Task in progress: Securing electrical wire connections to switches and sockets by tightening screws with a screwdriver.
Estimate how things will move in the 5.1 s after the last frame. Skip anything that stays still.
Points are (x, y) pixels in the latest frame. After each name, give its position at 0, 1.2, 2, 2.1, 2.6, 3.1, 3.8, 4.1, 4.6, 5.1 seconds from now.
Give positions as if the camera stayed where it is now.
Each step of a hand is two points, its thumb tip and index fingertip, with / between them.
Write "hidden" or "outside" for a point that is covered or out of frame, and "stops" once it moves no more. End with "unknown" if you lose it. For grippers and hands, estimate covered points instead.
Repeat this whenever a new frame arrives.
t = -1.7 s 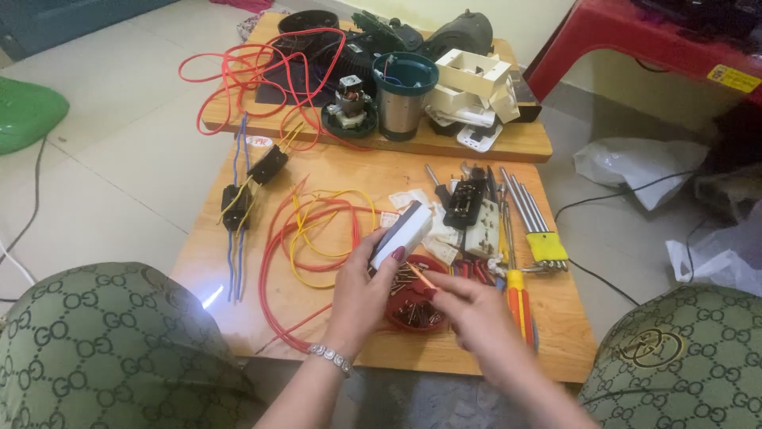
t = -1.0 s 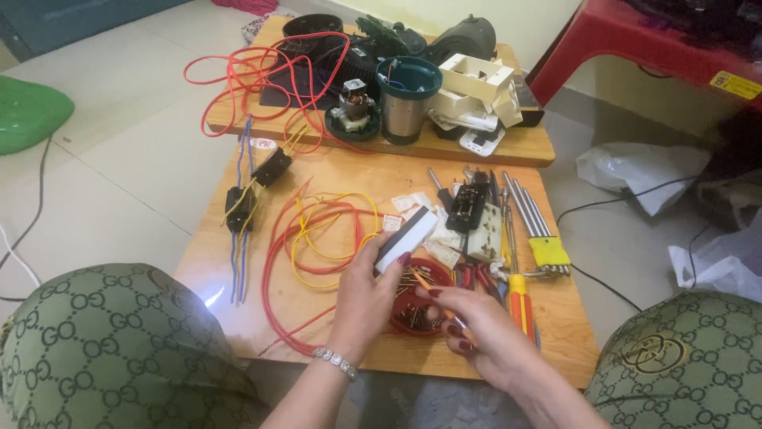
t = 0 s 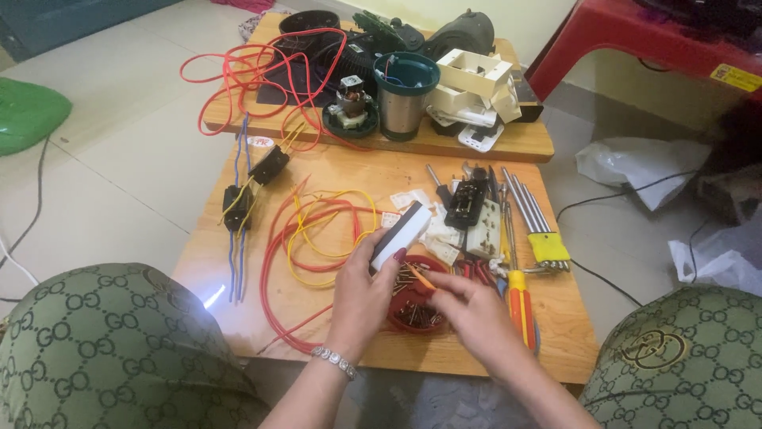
right hand: (436, 299)/(429, 277) (439, 303)/(423, 269) (440, 291)/(416, 286) (434, 296)/(416, 285) (435, 297)/(418, 269) (438, 295)/(424, 277) (444, 295)/(424, 269) (443, 294)/(428, 278) stops

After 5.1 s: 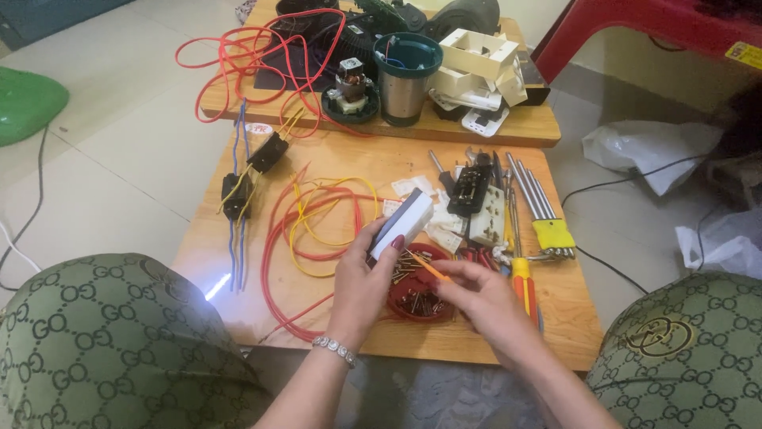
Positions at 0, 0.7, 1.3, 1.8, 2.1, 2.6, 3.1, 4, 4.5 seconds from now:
white socket block with black base: (402, 224) (399, 223) (398, 223) (395, 222) (397, 222) (396, 222) (396, 223) (398, 225) (373, 217)
thin orange tester screwdriver: (432, 271) (438, 269) (432, 270) (430, 267) (431, 266) (430, 266) (423, 265) (429, 236) (432, 251)
left hand: (398, 244)/(390, 221) (397, 243)/(387, 220) (395, 244)/(386, 221) (389, 245)/(382, 220) (392, 241)/(381, 221) (391, 242)/(381, 220) (392, 243)/(384, 221) (402, 241)/(386, 218) (375, 223)/(358, 212)
right hand: (438, 290)/(431, 268) (445, 288)/(436, 266) (441, 287)/(436, 274) (444, 286)/(437, 272) (443, 285)/(435, 272) (445, 285)/(435, 271) (444, 282)/(431, 269) (408, 257)/(408, 252) (417, 270)/(421, 263)

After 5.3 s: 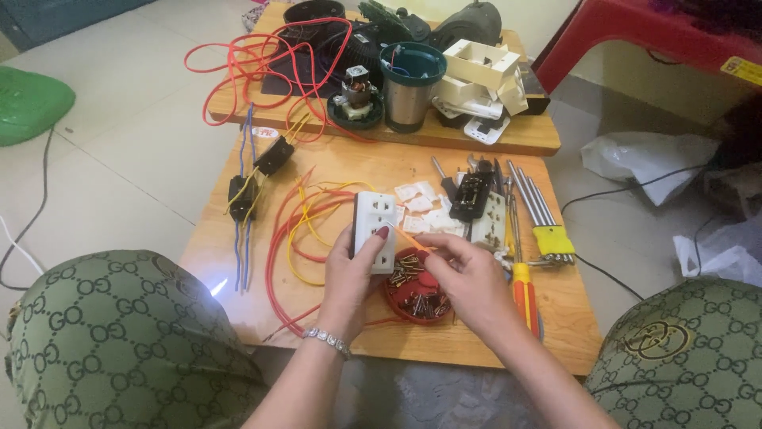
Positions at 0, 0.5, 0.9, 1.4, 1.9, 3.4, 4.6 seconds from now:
white socket block with black base: (374, 231) (377, 230) (379, 227) (381, 232) (385, 234) (389, 239) (378, 239)
thin orange tester screwdriver: (417, 243) (411, 240) (417, 243) (419, 247) (430, 257) (431, 273) (417, 257)
left hand: (390, 227)/(365, 217) (397, 235)/(371, 214) (397, 245)/(378, 224) (394, 250)/(378, 230) (389, 257)/(376, 236) (391, 266)/(384, 236) (382, 250)/(377, 241)
right hand: (428, 261)/(417, 240) (433, 262)/(417, 243) (438, 257)/(425, 243) (438, 264)/(424, 248) (435, 266)/(426, 250) (445, 277)/(432, 270) (433, 275)/(414, 255)

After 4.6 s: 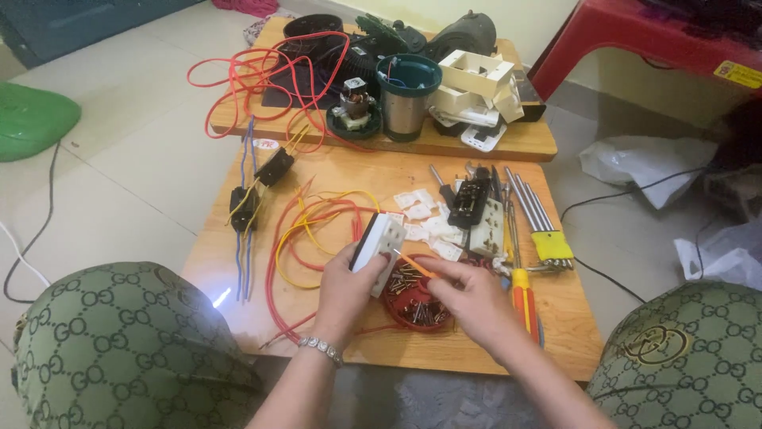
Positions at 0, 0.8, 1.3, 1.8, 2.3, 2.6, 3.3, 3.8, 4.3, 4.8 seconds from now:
thin orange tester screwdriver: (418, 267) (416, 262) (416, 263) (418, 264) (415, 267) (417, 274) (419, 271) (433, 283) (417, 273) (419, 275)
left hand: (383, 260)/(378, 251) (386, 262)/(378, 246) (390, 268)/(375, 245) stops
right hand: (434, 285)/(415, 264) (434, 273)/(416, 260) (438, 281)/(421, 266) (437, 273)/(425, 289) (433, 280)/(419, 271) (428, 283)/(412, 266) (430, 278)/(419, 283) (441, 277)/(419, 281) (431, 285)/(416, 281) (432, 291)/(417, 272)

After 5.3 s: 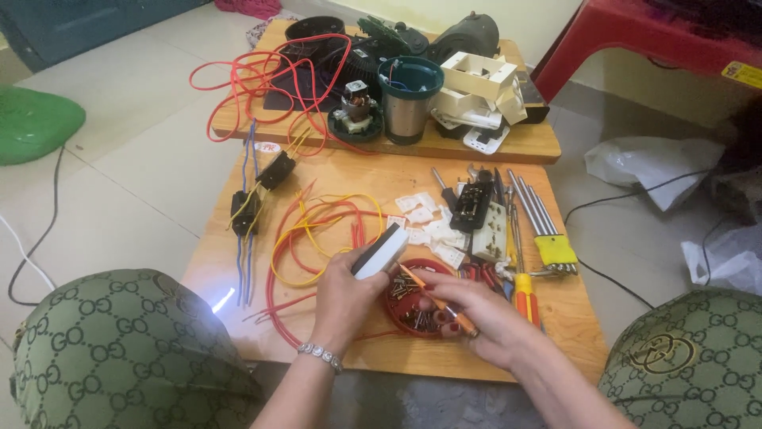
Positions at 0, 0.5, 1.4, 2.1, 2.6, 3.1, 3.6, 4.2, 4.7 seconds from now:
thin orange tester screwdriver: (426, 291) (415, 278) (416, 276) (416, 269) (415, 264) (415, 261) (430, 275) (415, 265) (413, 268)
right hand: (431, 288)/(412, 274) (434, 297)/(414, 273) (429, 289)/(416, 275) (430, 287)/(417, 267) (429, 282)/(421, 269) (431, 274)/(421, 265) (433, 271)/(428, 275) (432, 279)/(418, 264) (441, 291)/(420, 271)

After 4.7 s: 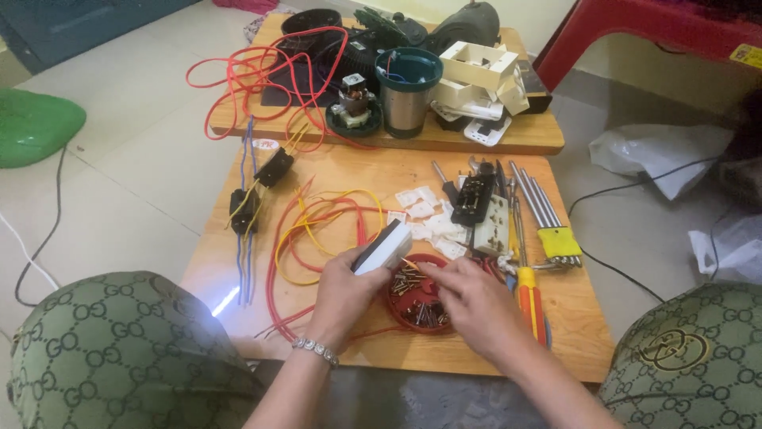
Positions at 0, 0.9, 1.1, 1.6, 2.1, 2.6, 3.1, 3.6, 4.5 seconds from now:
thin orange tester screwdriver: (414, 267) (423, 271) (425, 271) (423, 272) (422, 272) (422, 277) stops
right hand: (443, 289)/(422, 269) (442, 287)/(427, 269) (441, 292)/(427, 269) (444, 289)/(429, 280) (444, 286)/(425, 272) (444, 288)/(426, 275) (441, 302)/(431, 299) (445, 295)/(433, 284) (442, 292)/(428, 290)

